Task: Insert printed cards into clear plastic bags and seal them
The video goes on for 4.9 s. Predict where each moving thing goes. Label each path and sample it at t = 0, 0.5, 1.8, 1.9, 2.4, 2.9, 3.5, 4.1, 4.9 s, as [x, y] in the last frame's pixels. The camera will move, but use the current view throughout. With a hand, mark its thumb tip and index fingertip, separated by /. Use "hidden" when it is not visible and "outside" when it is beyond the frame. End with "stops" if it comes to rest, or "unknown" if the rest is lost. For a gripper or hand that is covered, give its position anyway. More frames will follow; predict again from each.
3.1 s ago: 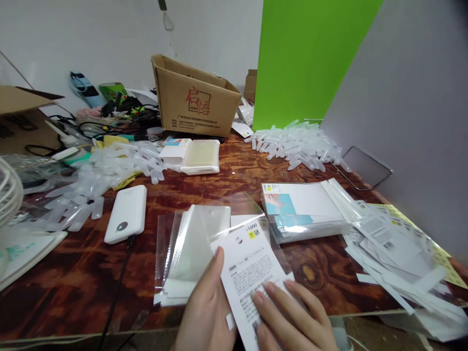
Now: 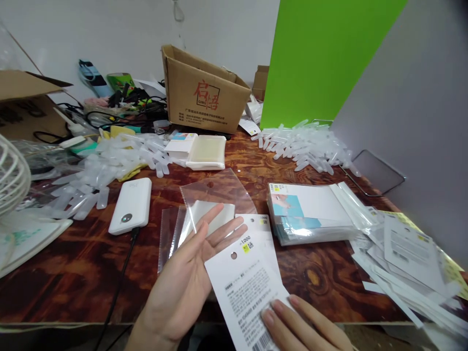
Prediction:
white printed card: hidden [259, 283] [263, 255] [264, 255] [338, 253] [430, 250] stops
clear plastic bag: [219, 219] [241, 239] [261, 252] [264, 253] [337, 253] [430, 252] stops
white printed card: hidden hidden hidden hidden [256, 250] [253, 248] [258, 259] [264, 272] [273, 266]
clear plastic bag: hidden hidden [202, 245] [202, 245] [202, 245] [204, 248] [213, 218] [245, 234] [271, 261]
left hand: [208, 219]/[220, 206] [239, 247]/[243, 224] [260, 286]/[270, 257] [266, 293]/[277, 261] [198, 240]/[182, 227] [184, 236]/[174, 246] [202, 208]/[214, 195] [230, 222]/[251, 212] [261, 260]/[281, 247]

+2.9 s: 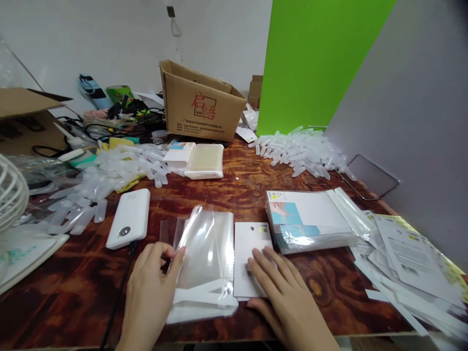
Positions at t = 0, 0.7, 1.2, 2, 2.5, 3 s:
white printed card: [253, 258] [258, 270] [264, 284] [272, 278] [347, 268] [422, 258]
clear plastic bag: [203, 261] [210, 231] [243, 247] [270, 274] [351, 267] [422, 261]
left hand: [182, 248]/[172, 259] [200, 219]/[212, 205] [228, 233]/[249, 222] [260, 271]/[280, 258] [251, 271]/[254, 256] [192, 243]/[179, 248]

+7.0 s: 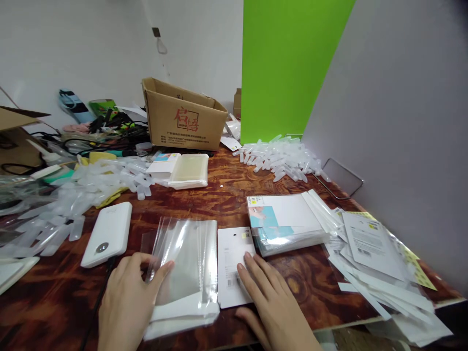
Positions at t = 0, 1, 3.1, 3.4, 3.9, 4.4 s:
white printed card: [237, 265] hidden [358, 247] stops
clear plastic bag: [183, 268] [167, 247] [359, 249] stops
white printed card: hidden [237, 247] [233, 264] [235, 262] [233, 272] [231, 285]
clear plastic bag: hidden hidden [178, 259] [158, 253] [178, 248] [225, 263]
left hand: [167, 258]/[155, 267] [153, 241]/[162, 220] [168, 255]/[157, 261] [154, 253]/[141, 266] [176, 244]/[192, 228] [209, 258]/[234, 248]

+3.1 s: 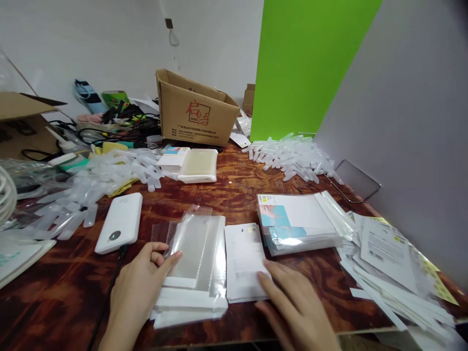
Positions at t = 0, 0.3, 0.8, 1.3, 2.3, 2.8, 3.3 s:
white printed card: [246, 260] [248, 259] [247, 269] [247, 282] [255, 275] [317, 261] [376, 248]
clear plastic bag: [190, 252] [172, 244] [194, 241] [239, 259] [253, 270] [313, 260] [376, 250]
left hand: [178, 247]/[166, 251] [165, 244]/[152, 255] [189, 237]/[204, 222] [223, 253]/[245, 244] [242, 282]/[261, 269] [251, 288]/[251, 266] [175, 249]/[167, 258]
right hand: [268, 298]/[260, 274] [266, 301]/[248, 281] unknown

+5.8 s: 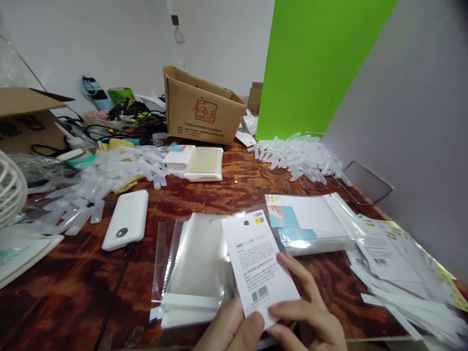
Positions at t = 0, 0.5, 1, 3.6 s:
white printed card: [260, 268] [323, 262] [401, 253] [401, 253]
clear plastic bag: [258, 268] [325, 262] [401, 255] [401, 255]
white printed card: hidden [256, 263] [256, 263] [252, 279]
clear plastic bag: [196, 265] [196, 265] [202, 263] [227, 237]

